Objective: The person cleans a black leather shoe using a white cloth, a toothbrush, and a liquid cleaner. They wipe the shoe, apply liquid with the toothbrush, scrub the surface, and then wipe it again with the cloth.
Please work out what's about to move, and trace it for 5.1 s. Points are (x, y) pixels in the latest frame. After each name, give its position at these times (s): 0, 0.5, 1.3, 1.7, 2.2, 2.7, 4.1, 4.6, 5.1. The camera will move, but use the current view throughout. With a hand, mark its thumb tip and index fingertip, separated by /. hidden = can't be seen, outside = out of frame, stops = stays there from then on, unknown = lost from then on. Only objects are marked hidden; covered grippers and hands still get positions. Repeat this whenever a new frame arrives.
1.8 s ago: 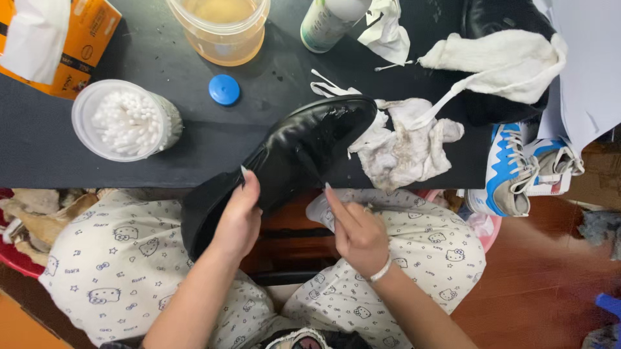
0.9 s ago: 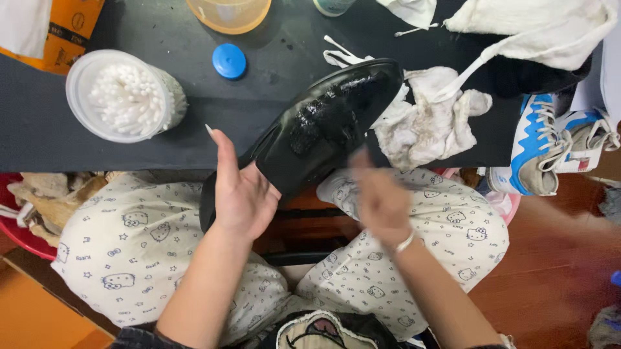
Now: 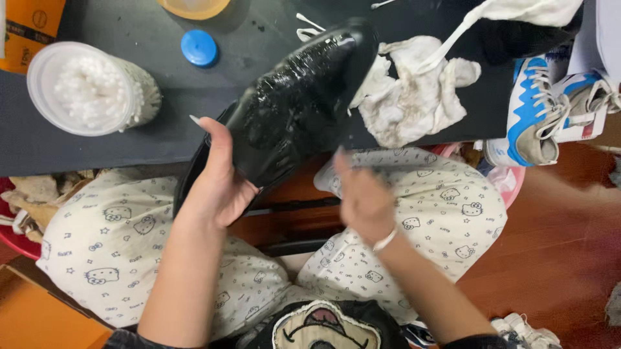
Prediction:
black leather shoe: (281, 118) (278, 130) (277, 135) (281, 134) (277, 131) (286, 130) (266, 123) (246, 129) (259, 129)
purple and black toothbrush: (342, 150) (363, 146) (350, 159) (361, 144) (323, 184) (319, 158) (289, 202) (290, 205) (318, 192)
left hand: (206, 116)/(271, 112) (230, 130)/(272, 132) (241, 130)/(259, 125) (237, 128)/(267, 133) (231, 128)/(271, 125) (176, 148)/(280, 126) (160, 157)/(268, 111) (103, 148)/(226, 89) (132, 131)/(252, 101)
right hand: (355, 173)/(344, 147) (364, 174)/(360, 148) (356, 178)/(363, 155) (356, 170)/(359, 150) (323, 204)/(325, 182) (321, 194)/(309, 173) (310, 223)/(300, 198) (316, 211)/(300, 193) (336, 200)/(318, 184)

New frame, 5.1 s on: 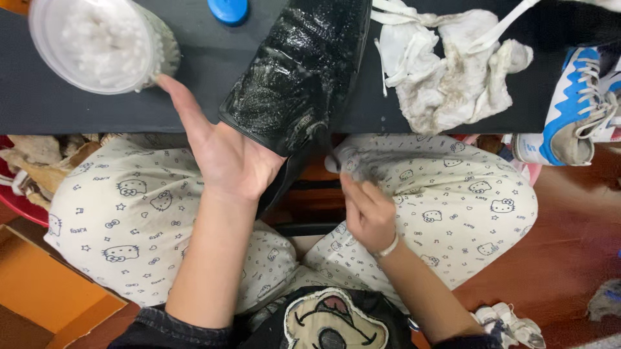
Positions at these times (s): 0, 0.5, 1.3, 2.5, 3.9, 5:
black leather shoe: (289, 92) (288, 93) (281, 102) (271, 93) (268, 97) (305, 96)
purple and black toothbrush: (340, 170) (346, 153) (342, 149) (310, 175) (324, 143) (376, 115)
left hand: (153, 81)/(284, 60) (159, 70)/(279, 49) (169, 61)/(254, 48) (149, 38)/(244, 27) (157, 54)/(203, 69) (295, 146)/(306, 103)
right hand: (357, 180)/(342, 161) (342, 169)/(349, 146) (345, 172)/(348, 151) (336, 170)/(338, 171) (330, 153)/(322, 157) (373, 143)/(375, 125)

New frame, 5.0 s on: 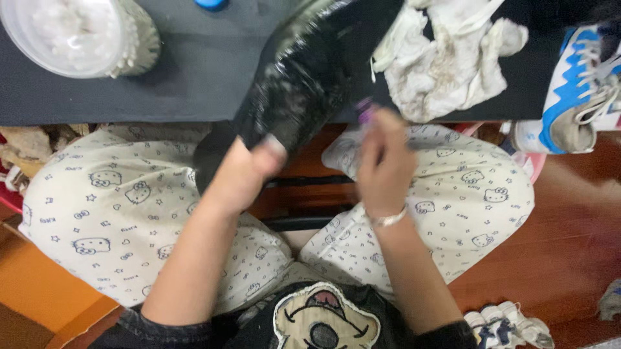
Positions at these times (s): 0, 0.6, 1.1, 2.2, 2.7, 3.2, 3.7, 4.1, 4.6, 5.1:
black leather shoe: (291, 92) (293, 142) (317, 98) (294, 137) (312, 130) (313, 138) (329, 140) (333, 134) (344, 94) (318, 94)
purple and black toothbrush: (365, 111) (387, 178) (390, 155) (376, 173) (407, 187) (415, 191) (353, 203) (445, 170) (438, 124) (483, 94)
left hand: (280, 143)/(293, 100) (342, 218)/(360, 214) (321, 190)/(350, 182) (331, 188)/(359, 172) (328, 172)/(361, 157) (370, 182)/(359, 140) (369, 178)/(357, 134) (359, 173)/(353, 131) (303, 251)/(332, 132) (196, 189)/(296, 96)
right hand: (363, 140)/(364, 122) (417, 177)/(415, 166) (418, 158)/(416, 150) (414, 180)/(415, 166) (405, 216)/(398, 199) (403, 217)/(398, 201) (398, 226)/(390, 198) (426, 211)/(422, 184) (430, 154)/(428, 160) (460, 127)/(462, 136)

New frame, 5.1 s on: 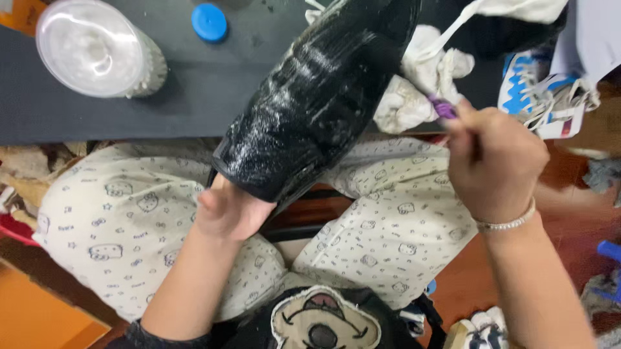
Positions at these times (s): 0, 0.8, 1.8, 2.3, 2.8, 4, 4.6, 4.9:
black leather shoe: (301, 111) (297, 121) (284, 114) (281, 132) (279, 122) (281, 75) (286, 80) (293, 90)
purple and black toothbrush: (441, 107) (467, 57) (453, 98) (402, 123) (387, 151) (377, 135) (421, 90) (440, 70)
left hand: (200, 193)/(282, 114) (161, 164)/(267, 126) (219, 180)/(265, 118) (290, 221)/(291, 134) (169, 143)/(262, 111) (185, 13)/(275, 20) (253, 42)/(278, 31) (305, 150)/(286, 98)
right hand: (426, 135)/(428, 143) (481, 73)/(490, 76) (453, 107)/(461, 112) (427, 121)/(433, 134) (409, 153)/(407, 152) (393, 144)/(395, 141) (419, 112)/(423, 100) (442, 94)/(454, 71)

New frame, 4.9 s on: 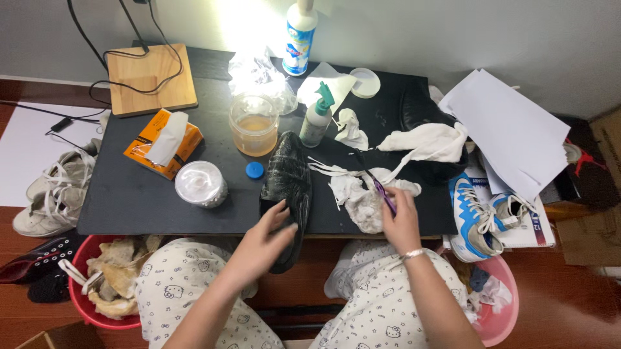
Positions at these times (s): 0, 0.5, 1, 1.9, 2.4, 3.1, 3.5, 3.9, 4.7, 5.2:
black leather shoe: (285, 199) (286, 195) (283, 190) (280, 185) (276, 188) (264, 198) (272, 187) (272, 193) (261, 190) (262, 190)
purple and black toothbrush: (379, 189) (381, 167) (379, 173) stops
clean white cloth: (429, 142) (429, 142) (429, 142) (471, 148) (405, 164) (290, 162) (281, 195) (281, 216) (326, 172) (256, 179)
left hand: (289, 229)/(283, 205) (305, 259)/(284, 255) (279, 257)/(266, 258) (260, 223)/(250, 221) (253, 194)/(241, 199) (250, 193)/(245, 201) (247, 191)/(244, 196) (245, 186)/(242, 192) (252, 240)/(215, 207) (253, 242)/(218, 203)
right hand: (384, 203)/(386, 189) (382, 170)/(388, 158) (369, 220)/(371, 205) (522, 155)/(520, 144) (440, 153)/(441, 139) (295, 177)/(282, 153) (289, 207)/(279, 191) (293, 230)/(281, 211) (346, 166)/(330, 155) (267, 196)/(258, 179)

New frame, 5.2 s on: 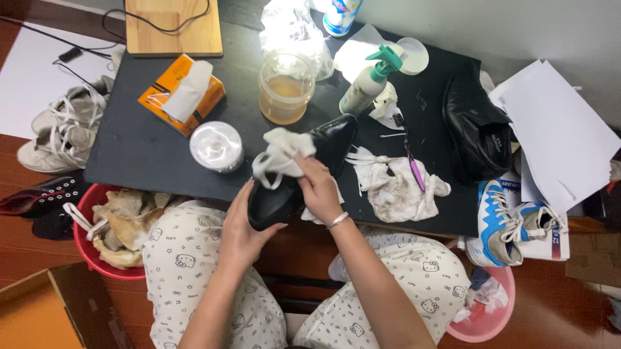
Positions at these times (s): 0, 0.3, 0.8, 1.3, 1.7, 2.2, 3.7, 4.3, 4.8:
black leather shoe: (299, 173) (299, 173) (299, 182) (301, 181) (305, 173) (302, 170) (319, 151) stops
clean white cloth: (288, 157) (310, 192) (356, 164) (332, 133) (300, 174) (307, 147) (342, 205) (343, 191) (355, 214)
left hand: (282, 226)/(252, 180) (282, 227)/(253, 180) (281, 225)/(254, 178) (282, 224)/(256, 176) (281, 223)/(260, 175) (277, 220)/(260, 177) (307, 231)/(300, 180) (283, 176)/(293, 186) (289, 204)/(289, 196)
right hand: (299, 177)/(293, 158) (328, 189)/(322, 178) (370, 140)/(359, 129) (381, 138)/(384, 114) (324, 180)/(322, 173) (321, 150)/(322, 139) (392, 195)/(365, 184) (420, 193)/(397, 199) (422, 189)/(399, 185)

